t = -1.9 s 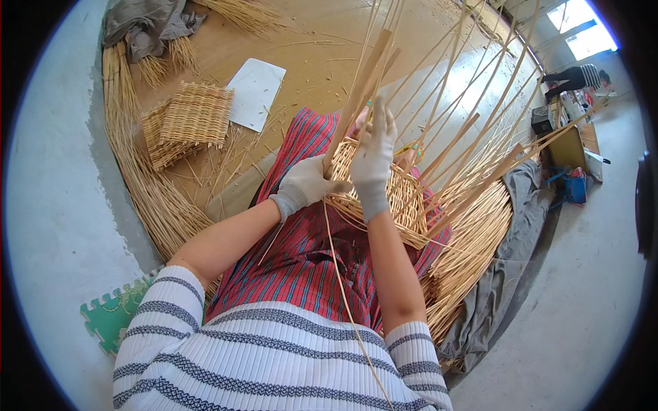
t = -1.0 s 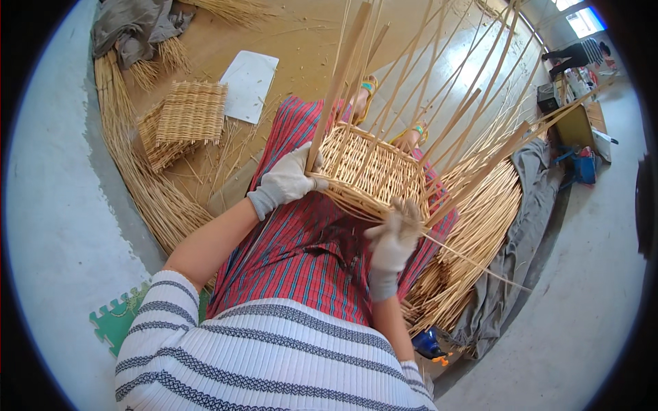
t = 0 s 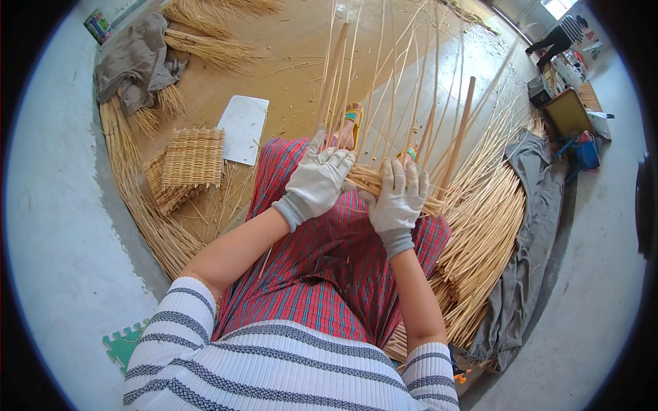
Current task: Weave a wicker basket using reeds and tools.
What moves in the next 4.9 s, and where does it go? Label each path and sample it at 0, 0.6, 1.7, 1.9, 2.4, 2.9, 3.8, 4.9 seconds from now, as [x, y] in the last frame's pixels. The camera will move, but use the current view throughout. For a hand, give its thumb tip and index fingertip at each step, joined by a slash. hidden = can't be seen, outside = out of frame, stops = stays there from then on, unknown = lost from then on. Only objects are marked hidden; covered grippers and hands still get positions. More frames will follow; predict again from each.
wicker basket with upright stakes: [368, 183] [375, 202] [372, 204] [367, 201] [355, 196] stops
red-handled pruning shears: hidden [414, 335] hidden hidden hidden [404, 249] [371, 227] [329, 217]
left hand: [351, 181]/[350, 153] [330, 221]/[335, 194] [379, 243]/[393, 213] [400, 238]/[419, 215] [369, 316]/[370, 303] [356, 281]/[373, 277] [366, 292]/[378, 286] [363, 272]/[365, 261]
right hand: [365, 190]/[390, 164] [346, 237]/[357, 214] [382, 300]/[386, 304] [382, 299]/[383, 301] [412, 304]/[416, 300] [395, 264]/[430, 243] [380, 243]/[398, 223] [339, 243]/[349, 209]

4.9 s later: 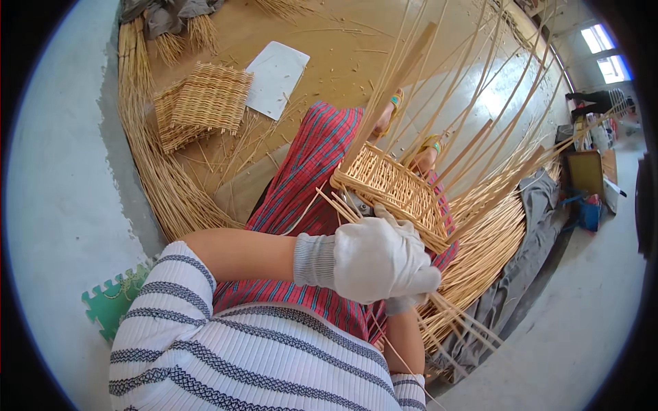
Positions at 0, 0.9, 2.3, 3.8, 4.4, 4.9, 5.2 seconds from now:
wicker basket with upright stakes: [393, 193] [393, 193] [408, 200] [443, 219] [414, 185] [405, 227] [423, 228]
red-handled pruning shears: [360, 207] [363, 220] [421, 283] [455, 279] [420, 256] [476, 287] [481, 289]
left hand: [407, 290]/[412, 281] [468, 133]/[458, 161] [468, 210]/[465, 200] [490, 240]/[487, 240] [441, 228]/[443, 211] [380, 272]/[394, 243] [349, 245]/[363, 228]
right hand: [365, 239]/[386, 207] [359, 232]/[380, 202] [421, 286]/[401, 275] [430, 269]/[438, 264] [413, 254]/[411, 258] [466, 276]/[467, 272] [464, 282]/[464, 273]

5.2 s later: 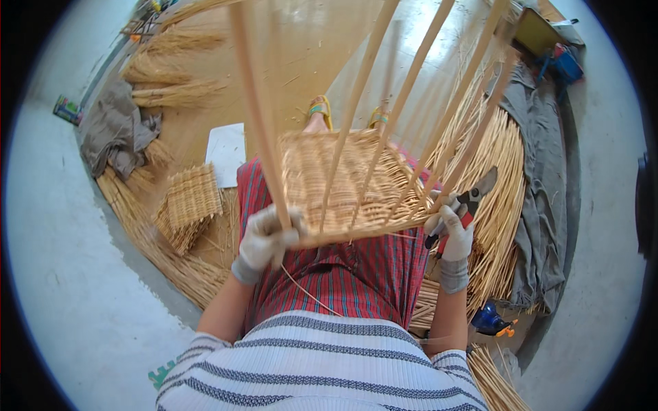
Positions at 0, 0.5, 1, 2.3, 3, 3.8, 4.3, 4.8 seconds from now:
wicker basket with upright stakes: [350, 187] [326, 186] [327, 179] [313, 187] [331, 196] [325, 191] stops
red-handled pruning shears: [468, 202] [430, 207] [386, 218] [437, 198] [429, 211] [365, 229] [347, 233] [308, 223]
thin curved reed offcuts: hidden hidden [285, 277] [285, 277] [285, 277] [320, 270] [294, 263] [300, 265]
left hand: [292, 236]/[298, 218] [334, 232]/[342, 215] [341, 259]/[353, 252] [248, 221]/[254, 201] [275, 212]/[278, 202] [322, 272]/[329, 265] [294, 273]/[293, 260] [297, 271]/[297, 261]
right hand: [443, 208]/[439, 200] [411, 215]/[409, 204] [390, 229]/[403, 198] [421, 199]/[409, 192] [416, 209]/[407, 199] [365, 240]/[380, 210] [348, 247]/[358, 218] [306, 243]/[326, 221]

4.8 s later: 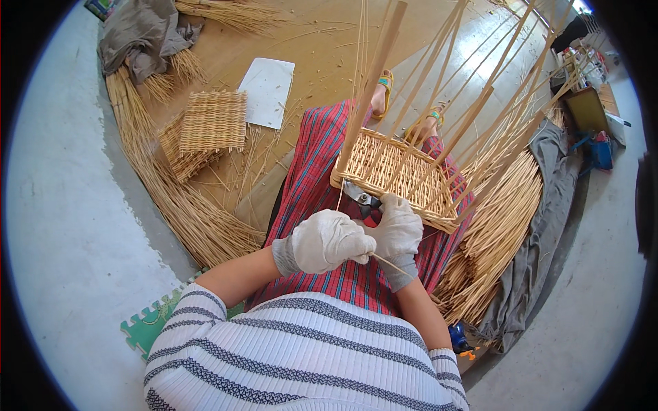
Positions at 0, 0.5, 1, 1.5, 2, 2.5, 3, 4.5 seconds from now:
wicker basket with upright stakes: [396, 177] [396, 177] [385, 162] [417, 206] [401, 176] stops
red-handled pruning shears: [366, 202] [449, 245] [469, 255] [506, 261] [475, 233] [460, 244] [414, 215] [384, 210]
pair of short reed offcuts: hidden hidden hidden [452, 268] [452, 268] [439, 236] [371, 259] [360, 272]
left hand: [359, 258]/[368, 248] [290, 168]/[288, 145] [459, 209]/[461, 190] [380, 247]/[390, 239] [348, 180]/[349, 165] [407, 231]/[421, 219] [367, 256]/[376, 255] [348, 273]/[352, 270]
right hand: [356, 223]/[385, 208] [432, 238]/[446, 230] [452, 251]/[457, 241] [501, 257]/[498, 244] [457, 230]/[457, 220] [442, 250]/[447, 238] [417, 231]/[438, 203] [377, 223]/[402, 215]

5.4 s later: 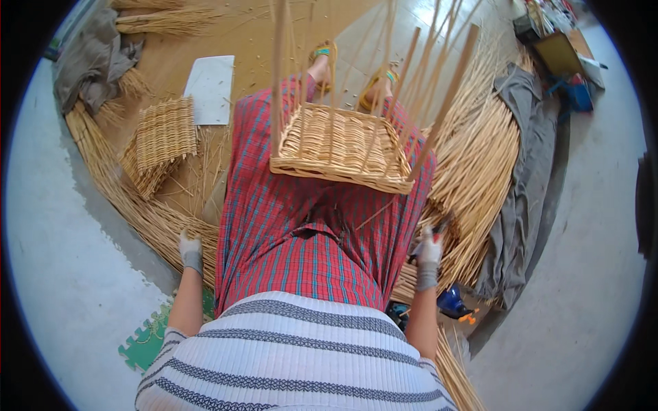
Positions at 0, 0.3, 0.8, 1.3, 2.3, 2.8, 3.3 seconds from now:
wicker basket with upright stakes: [341, 147] [341, 147] [337, 151] [339, 189] [340, 179] [332, 194] [328, 193]
left hand: [188, 226]/[182, 222] [289, 183]/[302, 170] [377, 195]/[378, 186] [273, 228]/[270, 218] [268, 204]/[285, 195] [265, 197]/[276, 181] [262, 177]/[275, 149]
right hand: [424, 228]/[422, 228] [380, 263]/[387, 265] [446, 207]/[453, 198] [439, 215]/[435, 214] [437, 216]/[430, 215] [426, 236]/[422, 231] [430, 237]/[422, 236]

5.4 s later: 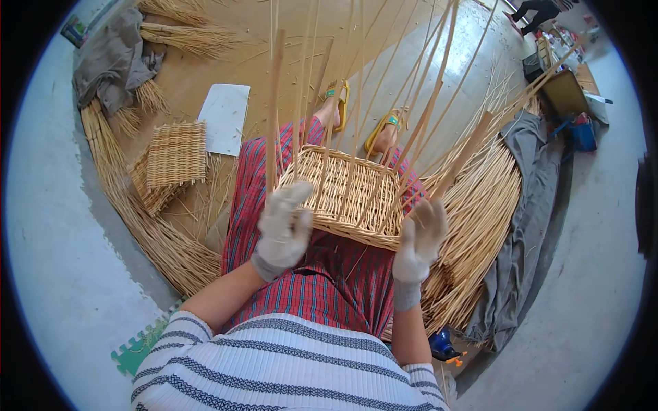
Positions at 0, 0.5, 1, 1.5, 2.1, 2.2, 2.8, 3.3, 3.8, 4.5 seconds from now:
wicker basket with upright stakes: [344, 195] [326, 196] [326, 201] [338, 201] [350, 219] [354, 214] [349, 215] [369, 206] [366, 203] [364, 199]
long single reed stake: hidden [464, 112] [511, 187] [552, 180] hidden hidden hidden hidden hidden hidden
left hand: [307, 206]/[300, 179] [364, 182]/[364, 201] [360, 185]/[361, 208] [354, 196]/[353, 203] [338, 180]/[348, 203] [336, 173]/[349, 195] [326, 164]/[346, 183] [333, 177]/[337, 190] [340, 174]/[340, 178] [346, 171]/[348, 168]
right hand: [407, 220]/[435, 204] [416, 175]/[399, 188] [527, 168]/[512, 186] [553, 165]/[549, 175] [379, 166]/[385, 156] [395, 173]/[401, 167] [340, 130]/[344, 130] [436, 258]/[445, 253] [443, 310]/[442, 309] [425, 279]/[426, 281]

